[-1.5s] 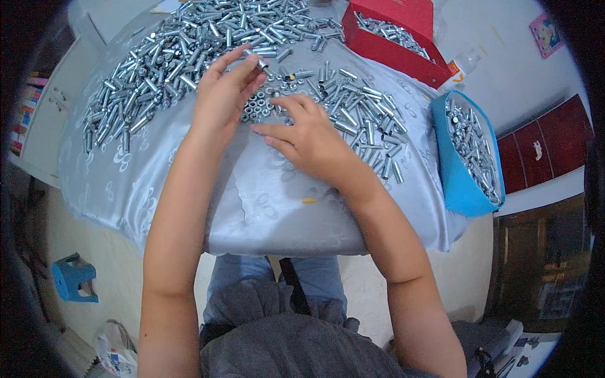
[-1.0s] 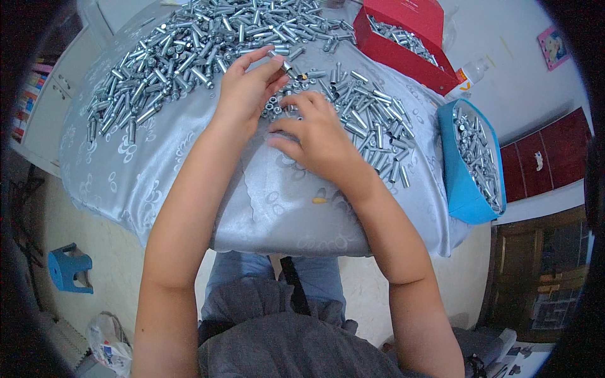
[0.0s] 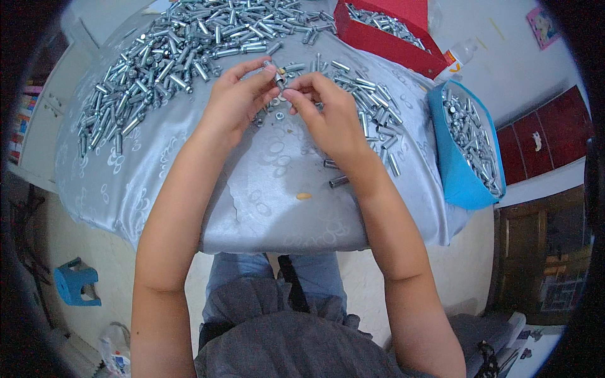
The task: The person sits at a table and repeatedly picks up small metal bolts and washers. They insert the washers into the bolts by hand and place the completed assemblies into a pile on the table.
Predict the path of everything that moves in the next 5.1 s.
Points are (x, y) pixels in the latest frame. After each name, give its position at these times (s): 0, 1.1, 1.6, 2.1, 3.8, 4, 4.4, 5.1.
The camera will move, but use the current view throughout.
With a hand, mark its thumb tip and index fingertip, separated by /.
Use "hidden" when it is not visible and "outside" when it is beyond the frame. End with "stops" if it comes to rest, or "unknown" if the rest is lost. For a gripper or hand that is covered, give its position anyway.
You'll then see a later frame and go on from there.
silver sleeved anchor bolt: (275, 76) (287, 85) (298, 69) (298, 74) (274, 89) (273, 90) (274, 92) (275, 109)
left hand: (270, 67)/(269, 61) (276, 73)/(287, 72) (281, 72)/(292, 76) (301, 71)/(312, 88) (281, 76)/(291, 92) (281, 78)/(292, 92) (283, 81)/(291, 93) (285, 92)/(286, 102)
right hand: (290, 96)/(296, 90) (295, 100)/(302, 90) (321, 77)/(324, 67) (319, 79)/(319, 71) (346, 124)/(358, 121) (347, 119)/(355, 116) (313, 100)/(318, 96) (303, 106)/(301, 104)

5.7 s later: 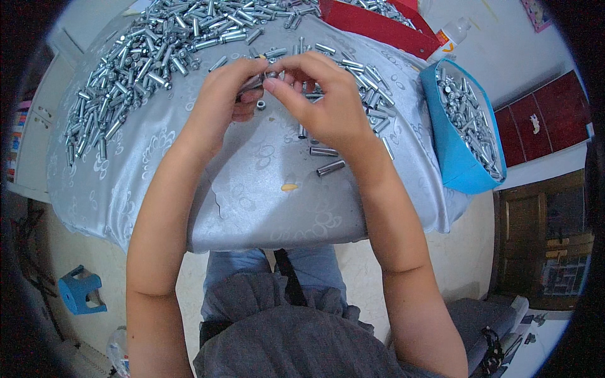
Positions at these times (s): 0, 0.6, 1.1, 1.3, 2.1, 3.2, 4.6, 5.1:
silver sleeved anchor bolt: (252, 83) (238, 65) (245, 64) (247, 68) (256, 86) (254, 81) (262, 94) (260, 84)
silver hex nut: (261, 105) (261, 105) (263, 104) (268, 89) (271, 78) (267, 79) (279, 95) (274, 83)
left hand: (260, 63)/(264, 82) (242, 46)/(251, 64) (246, 47)/(257, 65) (250, 50)/(257, 68) (260, 67)/(257, 87) (248, 58)/(259, 71) (262, 66)/(266, 79) (256, 55)/(261, 72)
right hand: (275, 89)/(280, 75) (278, 83)/(284, 78) (271, 109)/(269, 96) (274, 95)/(274, 83) (276, 78)/(272, 76) (273, 90)/(269, 74) (284, 104)/(288, 78) (275, 97)/(276, 82)

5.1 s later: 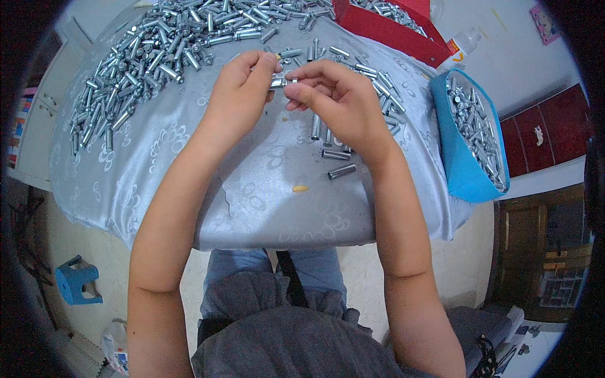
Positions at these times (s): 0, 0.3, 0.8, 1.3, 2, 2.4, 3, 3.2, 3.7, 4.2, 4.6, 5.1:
silver sleeved anchor bolt: (277, 83) (276, 84) (277, 84) (277, 87) (278, 91) (284, 94) (286, 64) (312, 69) hidden hidden hidden hidden
silver hex nut: (293, 83) (293, 85) (294, 84) (292, 88) (297, 93) (300, 96) (302, 64) (331, 71) hidden hidden hidden hidden
left hand: (275, 54)/(279, 71) (274, 54)/(279, 70) (275, 55)/(280, 72) (279, 57)/(282, 76) (280, 62)/(282, 77) (285, 59)/(287, 76) (289, 60)/(289, 57) (301, 77)/(301, 76) (232, 18)/(270, 46) (234, 37)/(232, 39) (276, 89)/(255, 66) (269, 91)/(259, 68)
right hand: (293, 97)/(294, 82) (293, 94)/(296, 86) (297, 99)/(301, 77) (300, 105)/(305, 87) (286, 95)/(296, 100) (285, 93)/(302, 114) (318, 51)/(323, 108) (359, 37)/(339, 87) (407, 38)/(383, 63) (387, 40)/(379, 61) (387, 41)/(381, 60) (379, 42)/(370, 61)

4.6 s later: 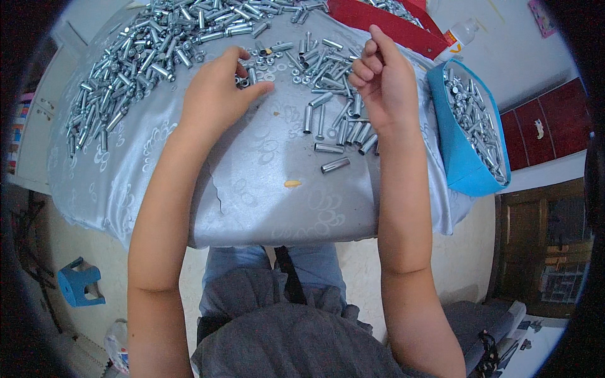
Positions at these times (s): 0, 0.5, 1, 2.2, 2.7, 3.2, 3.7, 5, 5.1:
silver metal sleeve: (252, 76) (248, 75) (262, 94) (283, 69) (288, 63) (284, 68) (283, 64) (281, 44) (281, 45)
thin silver threaded bolt: (320, 122) (320, 122) (320, 122) (320, 122) (314, 110) (309, 85) (292, 72) (282, 30) (283, 30)
left hand: (266, 84)/(245, 62) (259, 86)/(248, 63) (254, 68)/(258, 78) (293, 78)/(290, 71) (283, 62)/(288, 64) (294, 73)/(294, 69) (297, 82)/(298, 72) (271, 40)/(260, 71) (273, 42)/(261, 72)
right hand: (378, 29)/(371, 49) (369, 31)/(360, 51) (372, 29)/(366, 48) (310, 100)/(324, 92) (324, 115)/(337, 116) (315, 96)/(318, 98) (307, 77)/(310, 60) (345, 141)/(339, 128) (344, 143)/(342, 130)

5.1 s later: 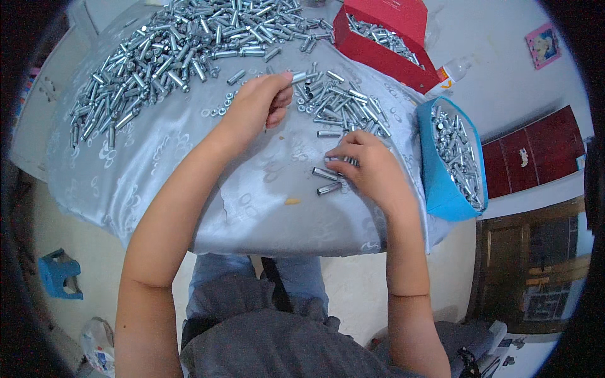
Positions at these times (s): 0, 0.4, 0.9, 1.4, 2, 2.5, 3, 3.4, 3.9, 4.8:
silver metal sleeve: (297, 78) (306, 100) (326, 123) (329, 132) (243, 36) (253, 47) (262, 58) (268, 67) (262, 64) (203, 45)
thin silver threaded bolt: (310, 76) (316, 100) (339, 121) (343, 131) hidden hidden hidden (282, 63) (277, 63) (207, 37)
flat metal washer: (328, 158) (331, 129) (343, 124) (349, 131) hidden hidden hidden hidden hidden hidden
small metal lock washer: hidden hidden hidden hidden hidden hidden (277, 74) (298, 58) (288, 61) hidden
left hand: (289, 74)/(275, 100) (302, 99)/(291, 121) (320, 123)/(304, 147) (323, 132)/(302, 153) (233, 30)/(235, 74) (207, 20)/(211, 63) (243, 33)/(230, 70) (264, 49)/(242, 86) (261, 51)/(235, 84) (201, 37)/(194, 69)
right hand: (338, 168)/(337, 157) (332, 134)/(337, 131) (346, 124)/(342, 128) (351, 127)/(349, 124) (290, 68)/(287, 66) (246, 104)/(250, 94) (280, 77)/(276, 76) (304, 58)/(296, 61) (294, 62)/(289, 58) (247, 109)/(244, 99)

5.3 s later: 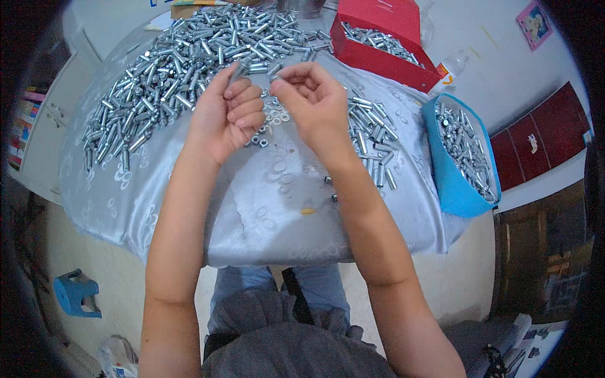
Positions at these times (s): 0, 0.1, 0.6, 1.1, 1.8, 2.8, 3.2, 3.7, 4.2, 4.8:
silver metal sleeve: (234, 75) (249, 80) (266, 87) (273, 95) (249, 81) (256, 86) (262, 87) (269, 105) (293, 170) hidden
thin silver threaded bolt: (241, 67) (258, 72) (275, 79) (282, 90) (255, 73) (264, 81) (270, 80) (285, 126) (301, 176) hidden
silver hex nut: (275, 80) (285, 76) (281, 73) (289, 87) (258, 70) (270, 77) (275, 77) (291, 126) (309, 179) hidden
left hand: (234, 64)/(223, 98) (247, 68)/(233, 101) (262, 74)/(245, 108) (272, 78)/(251, 115) (245, 68)/(235, 103) (251, 71)/(238, 105) (259, 75)/(244, 109) (290, 93)/(279, 115) (306, 162)/(279, 178) (258, 67)/(258, 77)
right hand: (276, 86)/(278, 80) (286, 78)/(287, 72) (293, 73)/(284, 68) (303, 78)/(289, 81) (297, 91)/(282, 72) (291, 105)/(277, 84) (286, 99)/(278, 74) (294, 83)/(295, 97) (323, 69)/(323, 97) (333, 88)/(338, 100)

